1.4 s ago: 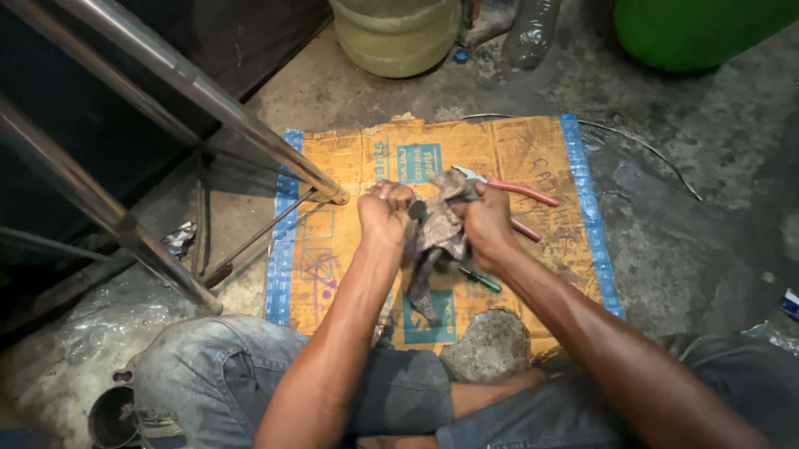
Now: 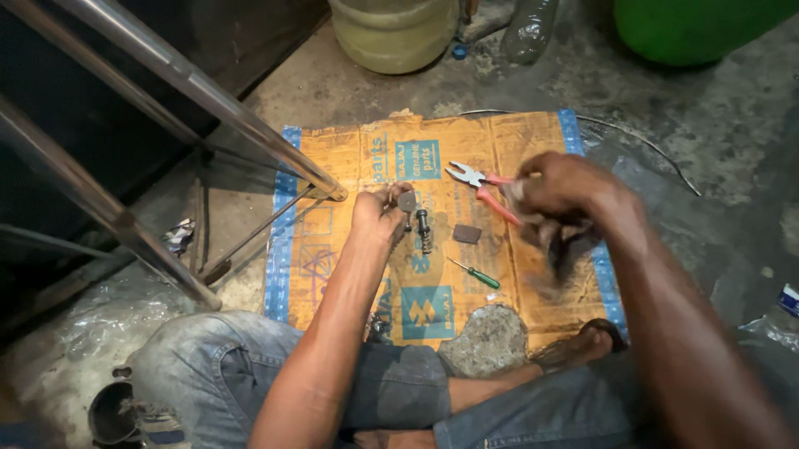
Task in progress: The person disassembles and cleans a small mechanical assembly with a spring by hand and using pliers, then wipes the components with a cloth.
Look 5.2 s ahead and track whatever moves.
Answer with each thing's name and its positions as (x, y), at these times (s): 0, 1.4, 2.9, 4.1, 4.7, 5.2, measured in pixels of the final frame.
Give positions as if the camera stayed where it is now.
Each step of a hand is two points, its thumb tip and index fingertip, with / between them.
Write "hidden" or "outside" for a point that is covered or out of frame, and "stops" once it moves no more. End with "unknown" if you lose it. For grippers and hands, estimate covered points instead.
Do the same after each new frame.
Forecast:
dirty grey cloth: (556, 237) (588, 237) stops
round-topped metal part: (407, 201) (451, 177) (454, 215) (452, 218) (446, 218) (444, 213)
green-handled screwdriver: (476, 273) (476, 273) (483, 189) (463, 158) (497, 272) (517, 337)
left hand: (394, 187)/(397, 182) (445, 192)/(448, 189) (453, 221)/(455, 217) (451, 222)/(447, 221) (444, 222)/(443, 221) (444, 220)/(446, 214)
right hand: (524, 203)/(522, 181) (460, 176)/(455, 170) (499, 131)/(502, 154) (501, 132)/(494, 163) (500, 143)/(496, 162) (499, 240)/(511, 231)

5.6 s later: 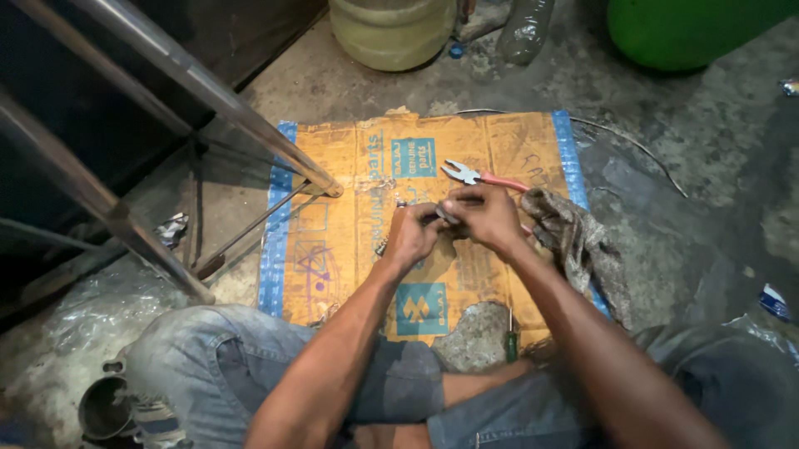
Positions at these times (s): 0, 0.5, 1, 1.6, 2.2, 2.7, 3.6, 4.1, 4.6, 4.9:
small dark sandpaper piece: (449, 216) (441, 213) (441, 217) (436, 212) (437, 211) (445, 221) (453, 221) (433, 214) (447, 222) (445, 217)
left hand: (446, 220)/(448, 212) (435, 225)/(441, 221) (435, 226)/(437, 225) (438, 227)/(445, 225) (435, 224)/(446, 223) (444, 226)/(443, 222) (443, 225)/(448, 226) stops
right hand: (449, 203)/(451, 198) (435, 203)/(451, 221) (436, 208)/(441, 217) (436, 204)/(441, 215) (439, 198)/(442, 215) (437, 206)/(439, 213) (443, 206)/(442, 220) (432, 204)/(439, 218) (435, 207)/(441, 221) (433, 213)/(444, 224)

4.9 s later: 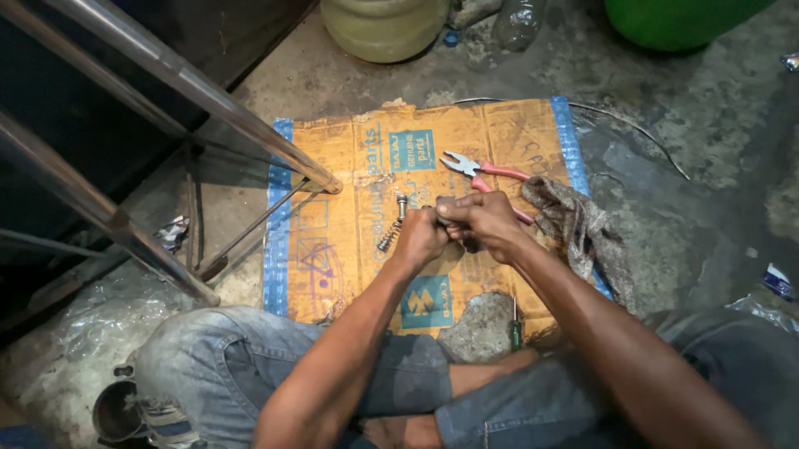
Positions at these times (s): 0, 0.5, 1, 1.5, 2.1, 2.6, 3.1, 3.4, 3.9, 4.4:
small dark sandpaper piece: (447, 210) (443, 204) (458, 214) (464, 201) (450, 218) (452, 223) (441, 211) (438, 213) (447, 213) (456, 226)
right hand: (434, 206)/(446, 218) (441, 194)/(451, 215) (454, 206)/(446, 207) (460, 195)/(450, 196) (445, 211)/(454, 219) (442, 213)/(443, 217) (440, 205)/(445, 214) (439, 204)/(444, 212) (441, 200)/(448, 214) (442, 210)/(443, 216)

